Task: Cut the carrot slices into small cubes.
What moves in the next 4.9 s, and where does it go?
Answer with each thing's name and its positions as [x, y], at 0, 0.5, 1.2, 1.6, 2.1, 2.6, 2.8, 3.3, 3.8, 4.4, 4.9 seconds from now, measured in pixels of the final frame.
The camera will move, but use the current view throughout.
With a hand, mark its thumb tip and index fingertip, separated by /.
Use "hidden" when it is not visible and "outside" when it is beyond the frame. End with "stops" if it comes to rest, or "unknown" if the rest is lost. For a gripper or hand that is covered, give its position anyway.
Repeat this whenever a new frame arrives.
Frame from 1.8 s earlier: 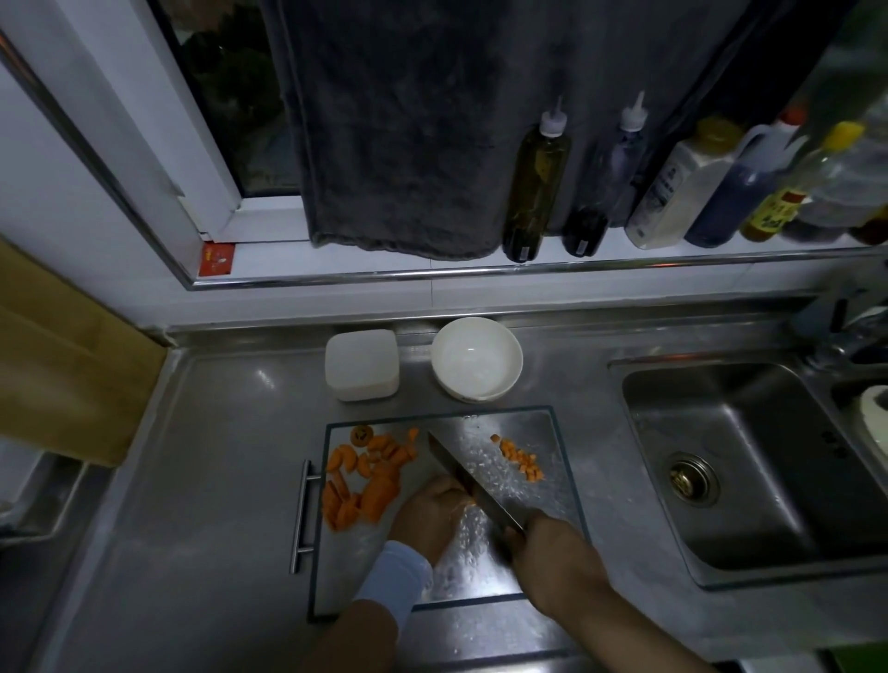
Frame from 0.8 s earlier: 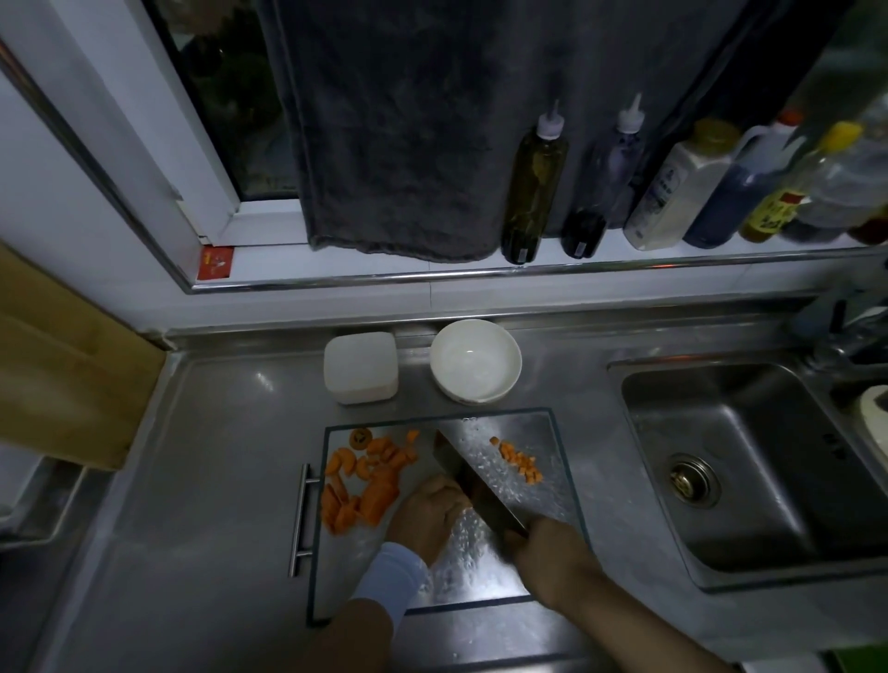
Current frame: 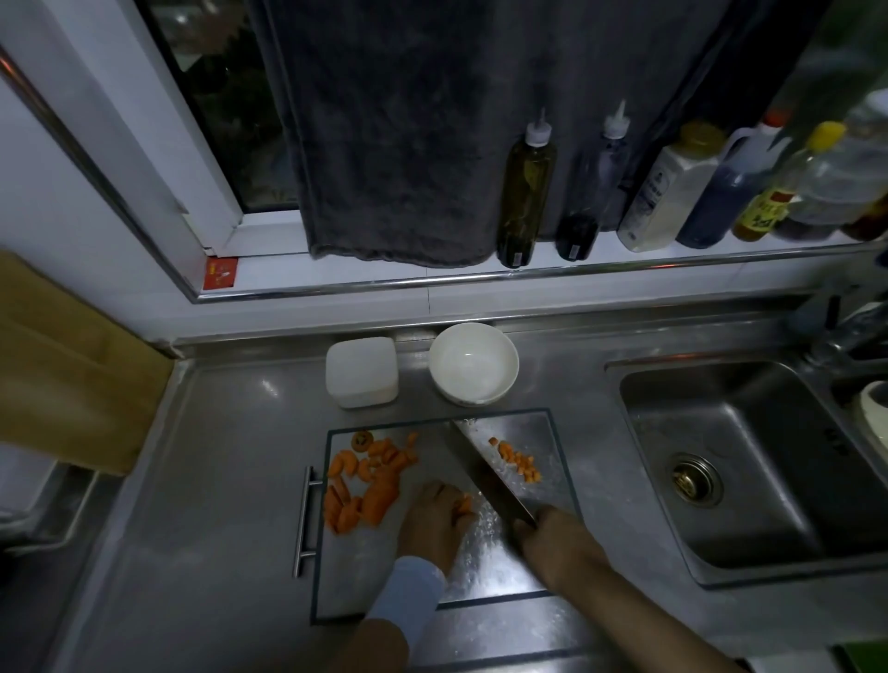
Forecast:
kitchen cleaver: [490, 480] [475, 489] [470, 495] [464, 490] [463, 494] [469, 496] [475, 504] [468, 490] [506, 455] [477, 467] [484, 473]
left hand: [470, 508]/[465, 505] [461, 519]/[465, 516] [461, 527]/[469, 520] [457, 522]/[465, 518] [453, 513]/[459, 517] [455, 503]/[458, 508] [453, 509]/[456, 518] [452, 509]/[455, 515] [486, 490]/[495, 496] [414, 440]/[413, 439] [451, 486]/[461, 480]
right hand: [515, 516]/[520, 528] [501, 523]/[510, 538] [499, 532]/[508, 539] [491, 526]/[502, 535] [493, 536]/[496, 537] [492, 532]/[506, 541] [498, 541]/[513, 550] [489, 536]/[493, 543] [534, 494]/[539, 500] [506, 496]/[510, 497] [511, 509]/[514, 515]

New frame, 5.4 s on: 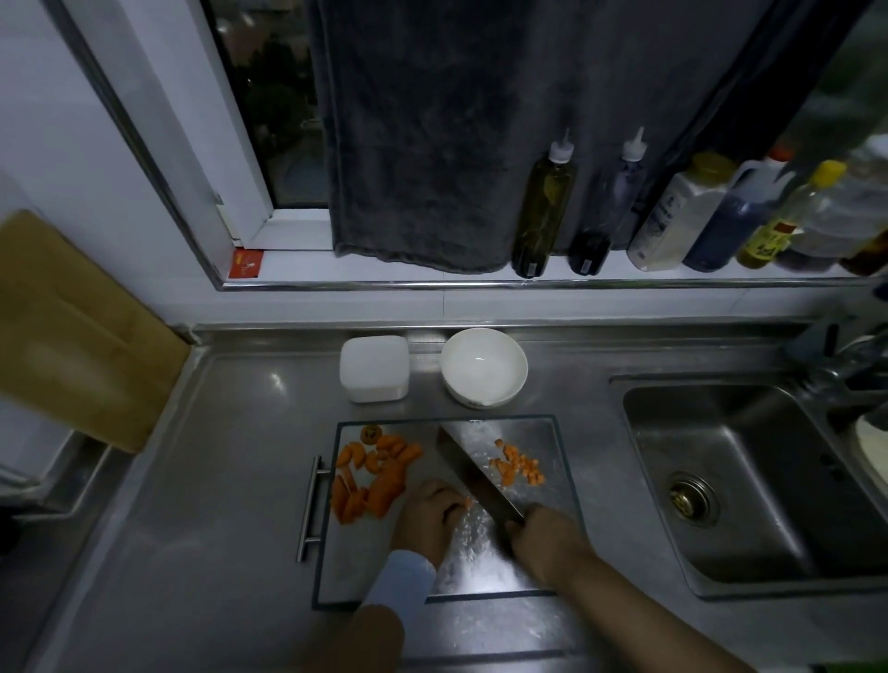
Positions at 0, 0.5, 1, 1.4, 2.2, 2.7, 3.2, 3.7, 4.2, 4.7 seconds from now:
carrot slice: [465, 505] [460, 508] [460, 509] [460, 507] [480, 510] [481, 519] [471, 504] stops
left hand: [459, 506]/[463, 503] [455, 502]/[461, 502] [456, 505]/[460, 507] [455, 501]/[461, 504] [459, 506]/[468, 503] [479, 508]/[482, 504] [464, 518]/[470, 512] [465, 510]/[472, 518] stops
right hand: [504, 519]/[513, 532] [499, 528]/[513, 538] [495, 527]/[506, 532] [504, 535]/[517, 552] [510, 510]/[518, 524] [513, 507]/[521, 520] [504, 511]/[509, 521] [501, 519]/[520, 525] [494, 518]/[503, 524] [502, 538]/[514, 539]

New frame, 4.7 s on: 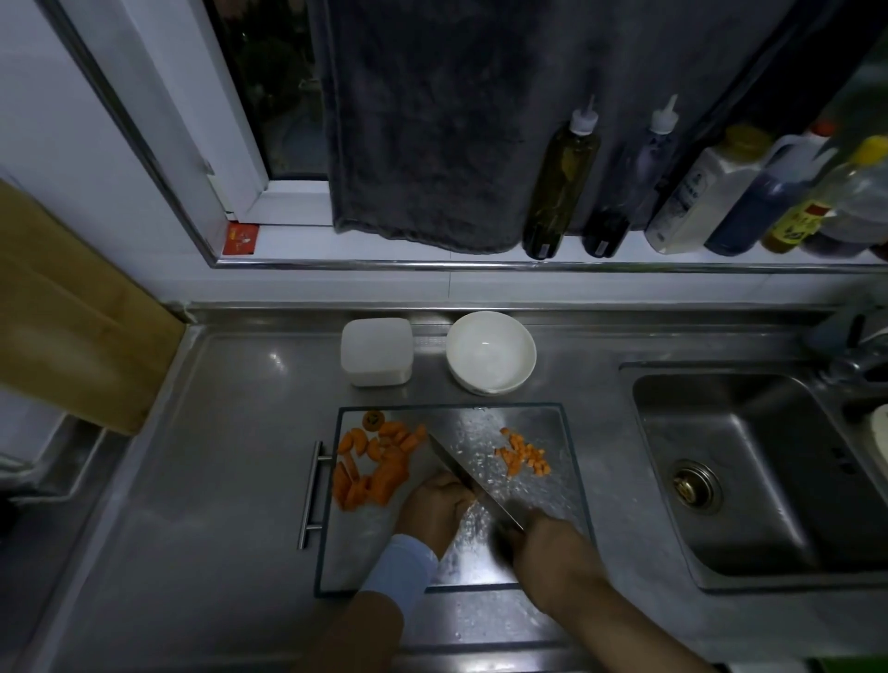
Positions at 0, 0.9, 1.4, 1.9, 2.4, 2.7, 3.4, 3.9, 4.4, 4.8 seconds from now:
kitchen cleaver: [479, 488] [478, 489] [474, 481] [468, 474] [527, 434] [510, 475] [498, 468] [470, 443] stops
left hand: [464, 503]/[471, 512] [462, 500]/[466, 506] [459, 497]/[467, 506] [460, 499]/[465, 509] [491, 448]/[497, 459] [442, 420]/[453, 427] [406, 419]/[423, 406] [419, 420]/[414, 417] [429, 419]/[430, 421] [432, 486]/[432, 487]
right hand: [507, 531]/[518, 531] [502, 525]/[509, 529] [499, 522]/[507, 531] [493, 513]/[500, 525] [555, 469]/[560, 472] [555, 489]/[555, 464] [534, 488]/[537, 462] [492, 479]/[500, 466] [491, 479]/[497, 477] [488, 483]/[496, 488]

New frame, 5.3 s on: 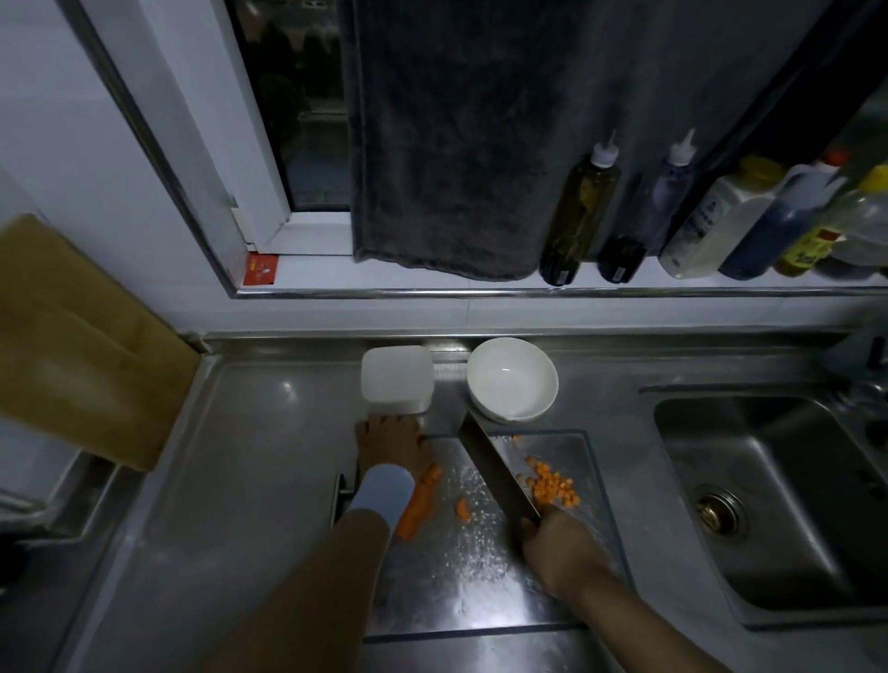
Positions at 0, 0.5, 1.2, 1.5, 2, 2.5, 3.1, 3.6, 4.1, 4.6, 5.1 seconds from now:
kitchen cleaver: [499, 473] [501, 475] [494, 479] [496, 481] [494, 482] [494, 481] [507, 503] [501, 502] [494, 505] [489, 498] [487, 491]
carrot slice: [463, 509] [463, 509] [473, 519] [471, 523] [471, 523] [471, 528] [493, 515] [495, 516] [494, 524] hidden hidden
left hand: [426, 444]/[417, 442] [469, 488]/[477, 485] [472, 512]/[474, 508] [464, 512]/[472, 500] [458, 490]/[462, 479] [469, 535]/[476, 530] [482, 528]/[490, 525] [486, 524]/[494, 527] [481, 536]/[492, 534] [483, 537]/[494, 536] [485, 527]/[493, 528]
right hand: [525, 515]/[530, 518] [526, 513]/[531, 512] [520, 522]/[530, 527] [520, 522]/[530, 527] [521, 524]/[528, 526] [521, 522]/[528, 525] [528, 548]/[530, 548] [529, 547]/[537, 550] [535, 561]/[539, 550] [528, 554]/[532, 544] [507, 533]/[516, 541]

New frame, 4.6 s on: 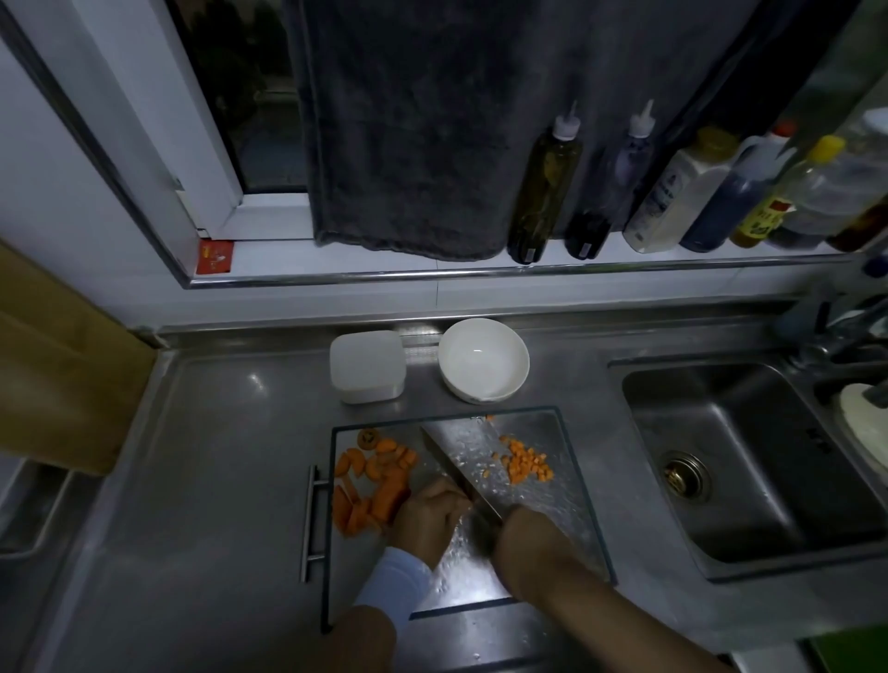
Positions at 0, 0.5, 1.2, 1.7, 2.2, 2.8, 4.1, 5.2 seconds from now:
kitchen cleaver: [463, 479] [461, 471] [496, 451] [478, 468] [475, 466] [480, 475] [471, 478] [459, 460]
left hand: [459, 517]/[470, 515] [460, 506]/[468, 507] [471, 486]/[478, 472] [458, 505]/[462, 481] [469, 507]/[475, 490] [469, 506]/[475, 510] [462, 510]/[467, 515] [464, 509]/[468, 504]
right hand: [503, 530]/[507, 520] [482, 511]/[491, 518] [520, 493]/[523, 501] [506, 502]/[508, 503] [502, 501]/[508, 506] [499, 507]/[517, 516] [503, 523]/[511, 522] [484, 500]/[495, 509]

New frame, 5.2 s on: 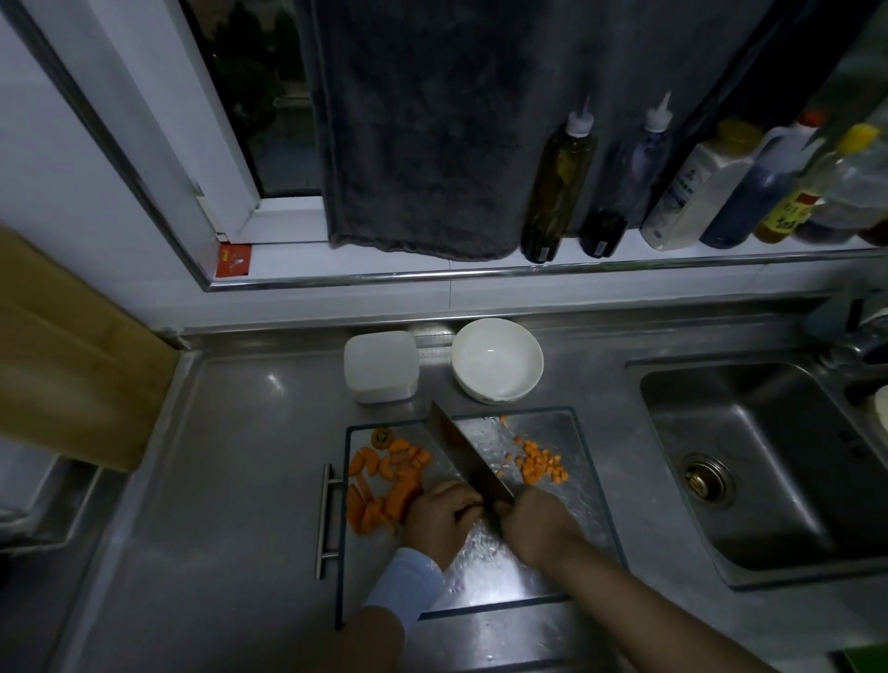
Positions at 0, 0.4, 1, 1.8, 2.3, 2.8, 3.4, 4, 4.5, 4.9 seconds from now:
kitchen cleaver: [472, 461] [490, 456] [503, 447] [492, 462] [482, 467] [482, 470] [476, 470] [476, 469] [470, 466] [492, 441]
carrot slice: hidden hidden [437, 449] [472, 489] [477, 495] [475, 486] [473, 499] [475, 493] [477, 488] [479, 484]
left hand: [477, 509]/[481, 505] [437, 479]/[450, 481] [433, 453]/[434, 448] [470, 494]/[470, 476] [470, 494]/[478, 490] [472, 497]/[481, 499] [472, 512]/[481, 513] [473, 519]/[483, 512] [474, 498]/[478, 503] [474, 491]/[477, 488]
right hand: [497, 501]/[507, 510] [517, 500]/[519, 502] [522, 489]/[531, 503] [516, 499]/[521, 508] [511, 504]/[515, 510] [509, 505]/[515, 508] [515, 510]/[516, 506] [514, 514]/[516, 510] [498, 512]/[505, 514] [517, 479]/[525, 486]

